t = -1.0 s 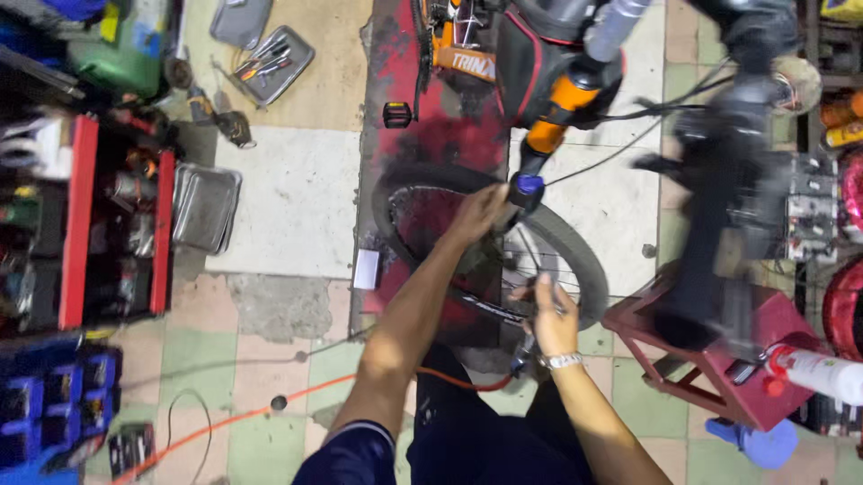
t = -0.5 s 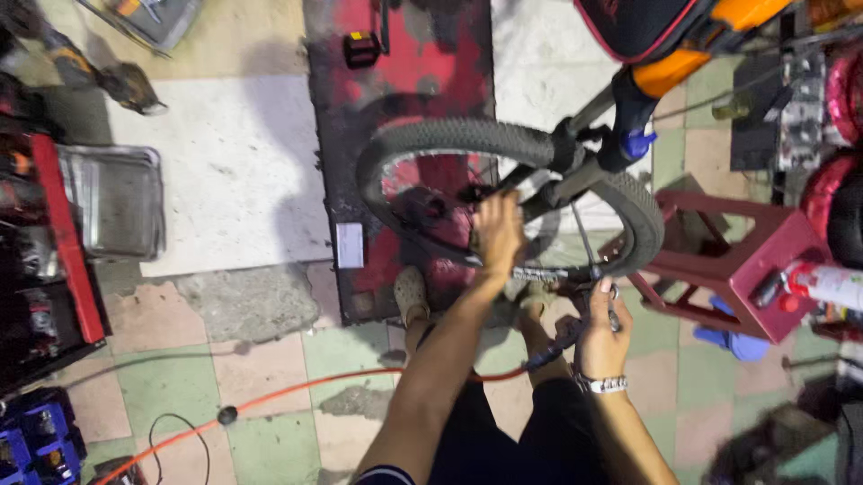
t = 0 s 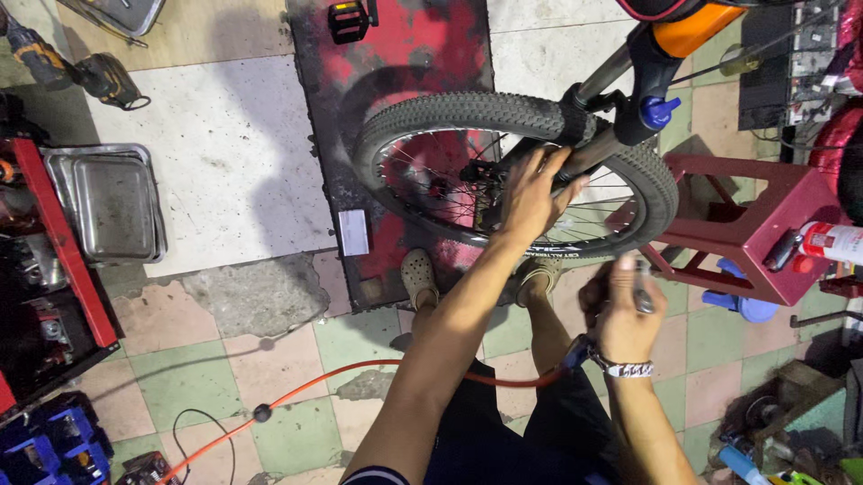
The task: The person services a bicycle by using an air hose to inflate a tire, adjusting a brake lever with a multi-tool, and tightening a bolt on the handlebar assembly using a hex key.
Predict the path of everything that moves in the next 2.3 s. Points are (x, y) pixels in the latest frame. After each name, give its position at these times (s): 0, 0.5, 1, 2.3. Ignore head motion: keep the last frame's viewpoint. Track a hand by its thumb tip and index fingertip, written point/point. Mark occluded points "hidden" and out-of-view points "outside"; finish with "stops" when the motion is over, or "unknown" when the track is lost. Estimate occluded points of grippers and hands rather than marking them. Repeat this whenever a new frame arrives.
air gun with orange hose: (634, 292) (603, 235) (584, 193) (542, 268)
left hand: (584, 183)/(567, 146) (568, 132)/(567, 116) (611, 105)/(626, 70) (444, 153)/(418, 121)
right hand: (632, 252)/(607, 281) (589, 207)/(584, 229) (570, 164)/(563, 179) (528, 252)/(524, 268)

